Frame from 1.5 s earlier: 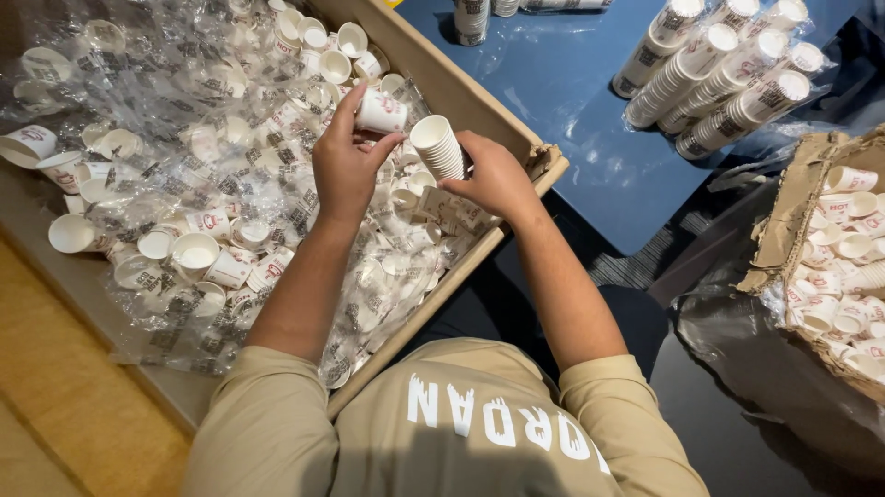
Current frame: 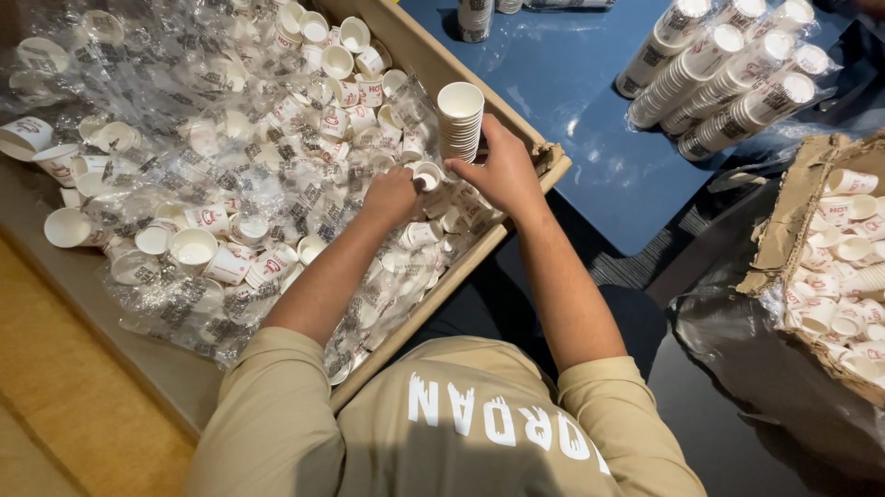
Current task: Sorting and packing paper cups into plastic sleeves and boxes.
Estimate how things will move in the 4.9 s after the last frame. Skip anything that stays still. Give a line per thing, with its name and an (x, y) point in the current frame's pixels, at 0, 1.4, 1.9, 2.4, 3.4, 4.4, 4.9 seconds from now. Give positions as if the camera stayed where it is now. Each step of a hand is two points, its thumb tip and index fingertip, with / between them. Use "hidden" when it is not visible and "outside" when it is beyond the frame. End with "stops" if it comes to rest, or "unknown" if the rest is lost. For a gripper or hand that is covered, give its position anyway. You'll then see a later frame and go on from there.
stack of white paper cups: (460, 121) (465, 123) (463, 122) (463, 123) (436, 176) (445, 133) (446, 134)
white paper cup with red print: hidden hidden hidden (428, 157) (410, 137) hidden hidden
left hand: (413, 195)/(409, 180) (446, 188)/(432, 148) (453, 205)/(456, 177) (440, 168)/(425, 142) (415, 158)/(401, 133) (352, 155)/(324, 128) (355, 154)/(310, 121)
right hand: (448, 165)/(467, 116) (457, 166)/(474, 124) (455, 166)/(474, 125) (454, 166)/(473, 126) (449, 213)/(443, 173) (441, 179)/(445, 125) (444, 178)/(449, 126)

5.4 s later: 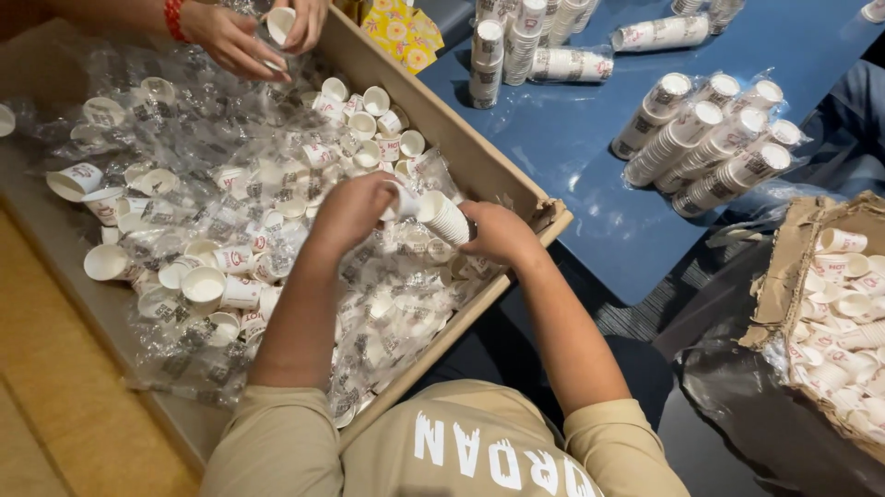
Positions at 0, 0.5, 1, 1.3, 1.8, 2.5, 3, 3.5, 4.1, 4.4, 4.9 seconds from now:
stack of white paper cups: (444, 218) (446, 200) (447, 199) (447, 198) (451, 204) (441, 204) (481, 166) (506, 158) (505, 159) (513, 159) (814, 204)
clear plastic sleeve: hidden hidden hidden hidden hidden hidden hidden (453, 223) (455, 234) (452, 208) (627, 234)
white paper cup with red print: hidden hidden hidden (374, 177) (378, 184) (428, 191) hidden hidden hidden hidden hidden
left hand: (389, 194)/(398, 194) (369, 174)/(366, 174) (377, 182)/(384, 171) (386, 188)/(360, 151) (372, 183)/(375, 180) (403, 185)/(420, 172) (420, 288)/(419, 281) (451, 261)/(444, 237) (448, 238)/(445, 236) (448, 212)/(449, 208) (649, 214)/(649, 201)
right hand: (462, 247)/(460, 215) (454, 238)/(450, 201) (454, 237)/(452, 199) (455, 237)/(454, 197) (457, 242)/(458, 196) (456, 247)/(447, 204) (464, 215)/(476, 172) (464, 198)/(489, 166) (473, 200)/(497, 165) (476, 194)/(499, 167) (712, 255)/(754, 205)

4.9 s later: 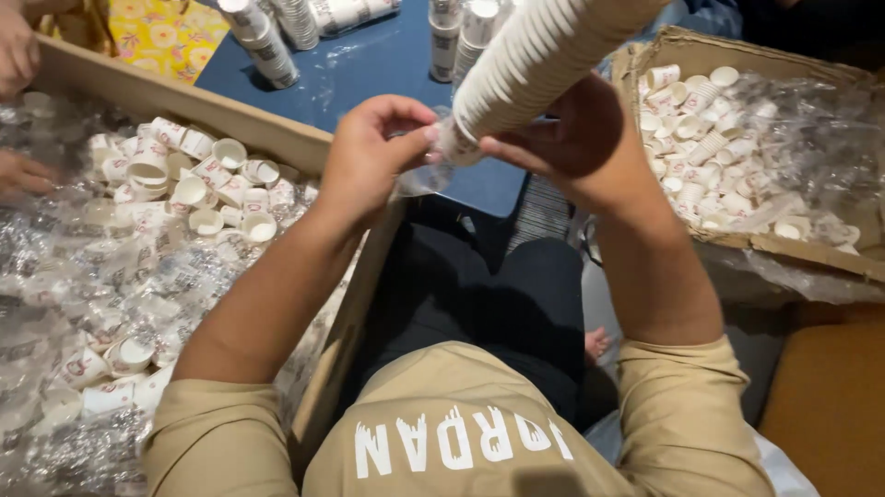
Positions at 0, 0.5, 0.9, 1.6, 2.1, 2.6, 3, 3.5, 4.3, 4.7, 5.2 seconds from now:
stack of white paper cups: (539, 62) (631, 154) (609, 162) (732, 175) (759, 194) (675, 204) (655, 188) (622, 194) (629, 210) stops
clear plastic sleeve: (429, 159) (514, 247) (506, 241) (565, 231) (552, 194) (535, 207) (530, 220) (541, 260) (501, 310) (490, 295) (505, 290)
left hand: (435, 131)/(432, 117) (530, 192)/(522, 175) (517, 193)/(512, 178) (528, 229)/(509, 224) (498, 194)/(489, 169) (499, 187)/(493, 152) (506, 237)/(514, 236) (524, 249)/(540, 247) (526, 241)/(547, 211) (528, 237)/(544, 186) (546, 269)/(560, 203)
right hand: (486, 150)/(497, 85) (582, 221)/(585, 171) (570, 213)/(575, 178) (664, 220)/(675, 179) (676, 231)/(706, 191) (616, 237)/(636, 210) (590, 224)/(610, 188) (595, 222)/(587, 199) (574, 249)/(589, 206) (576, 245)/(591, 201) (575, 239)/(604, 193)

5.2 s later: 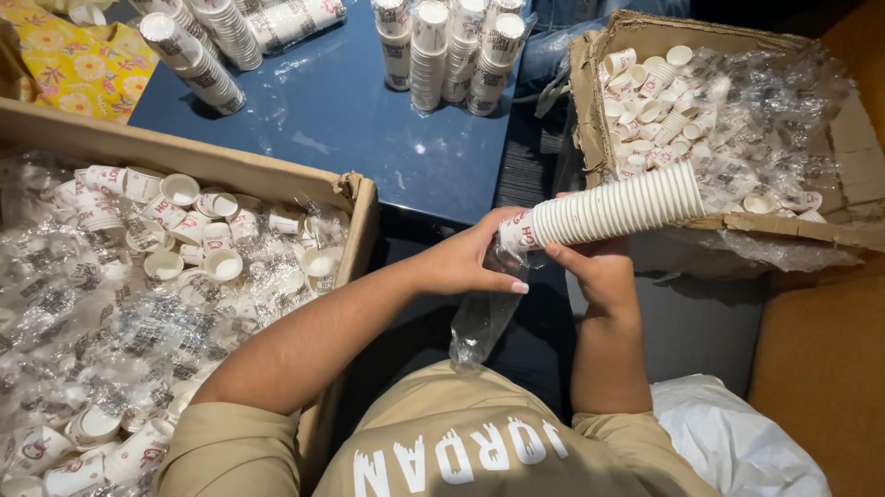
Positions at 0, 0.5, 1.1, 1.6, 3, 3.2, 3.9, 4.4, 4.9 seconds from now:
stack of white paper cups: (602, 211) (582, 212) (571, 221) (593, 213) (601, 218) (599, 210) (588, 208) (562, 227) (562, 243)
clear plastic sleeve: (484, 311) (472, 316) (484, 330) (499, 298) (484, 307) (497, 310) (497, 293) (512, 322) (492, 311)
left hand: (521, 286)/(528, 214) (521, 289)/(520, 240) (522, 295)/(520, 239) (503, 251)/(511, 234) (518, 288)/(515, 200) (531, 302)/(527, 218) (526, 282)/(518, 215) (525, 307)/(527, 220) (524, 310)/(535, 228)
right hand: (547, 250)/(570, 199) (535, 265)/(543, 216) (527, 280)/(530, 229) (546, 259)/(551, 233) (551, 262)/(559, 218) (545, 258)/(561, 209) (533, 268)/(547, 212) (525, 296)/(533, 210) (590, 263)/(619, 176)

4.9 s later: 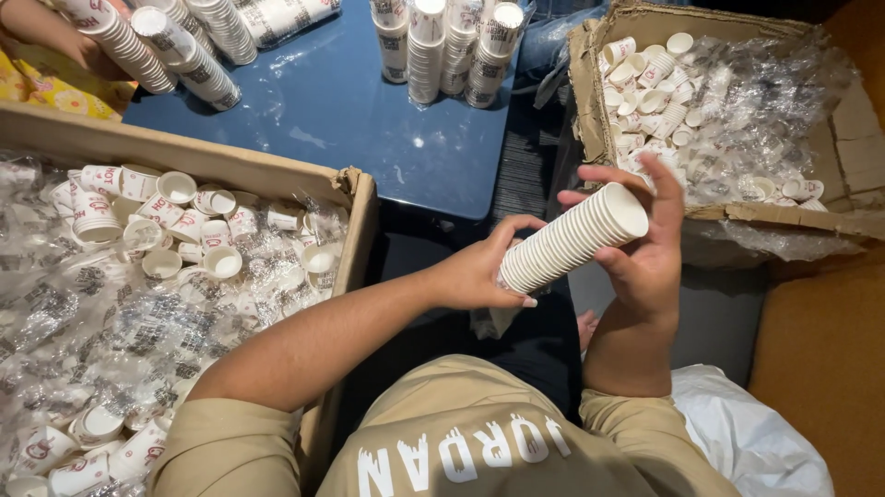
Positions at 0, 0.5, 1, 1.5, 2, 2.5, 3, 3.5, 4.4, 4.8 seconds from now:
stack of white paper cups: (571, 237) (551, 247) (533, 251) (517, 256) (511, 256) (491, 232) (497, 240) (506, 258) (519, 239) (519, 243)
clear plastic sleeve: (498, 306) (508, 282) hidden hidden hidden (498, 307) (495, 298) (500, 316) (505, 294) (512, 294)
left hand: (530, 306)/(542, 222) (525, 299)/(538, 222) (524, 291)/(531, 221) (516, 283)/(522, 216) (514, 288)/(523, 219) (512, 231)/(473, 141) (514, 231)/(498, 186) (518, 242)/(522, 192) (526, 252)/(525, 220) (519, 255)/(515, 228)
right hand: (602, 259)/(631, 169) (548, 260)/(569, 201) (519, 269)/(536, 218) (512, 285)/(520, 232) (504, 299)/(512, 226) (496, 265)/(515, 219) (509, 249)/(520, 237) (516, 247)/(529, 242) (532, 239)/(545, 237) (526, 249)/(539, 245)

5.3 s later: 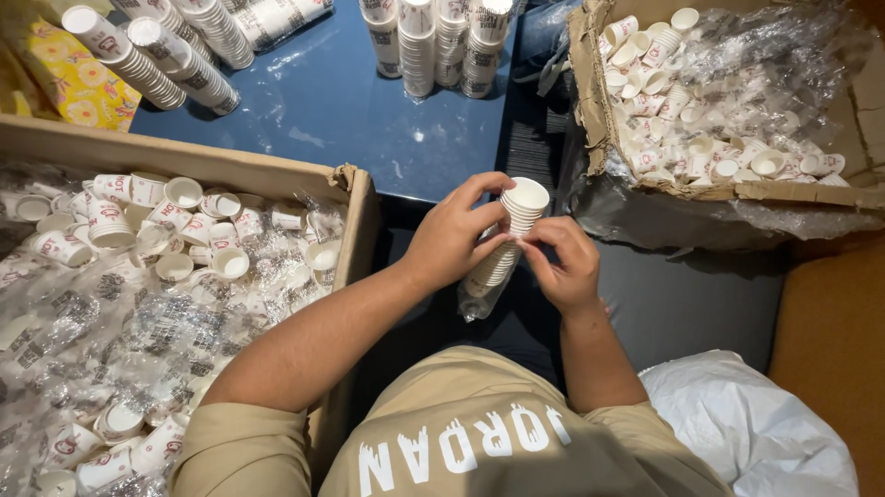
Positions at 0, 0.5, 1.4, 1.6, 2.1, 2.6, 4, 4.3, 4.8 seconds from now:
stack of white paper cups: (505, 235) (505, 243) (533, 242) (534, 233) (525, 256) (554, 254) (475, 252) (471, 229) (483, 199)
clear plastic sleeve: (488, 276) (494, 270) (536, 261) (539, 247) (541, 255) (564, 250) (477, 257) (473, 235) (483, 202)
left hand: (511, 241)/(500, 225) (510, 235)/(492, 225) (512, 256)/(512, 241) (516, 252)/(516, 239) (516, 261)/(518, 248) (518, 263)/(510, 226) (446, 160)/(450, 157) (424, 152)/(421, 147) (432, 154)/(434, 159)
right hand: (519, 241)/(530, 234) (545, 230)/(550, 217) (561, 228)/(563, 220) (563, 228)/(568, 224) (564, 244)/(572, 239) (593, 236)/(608, 226) (474, 148)/(468, 144) (471, 164)/(471, 140) (444, 209)/(467, 171)

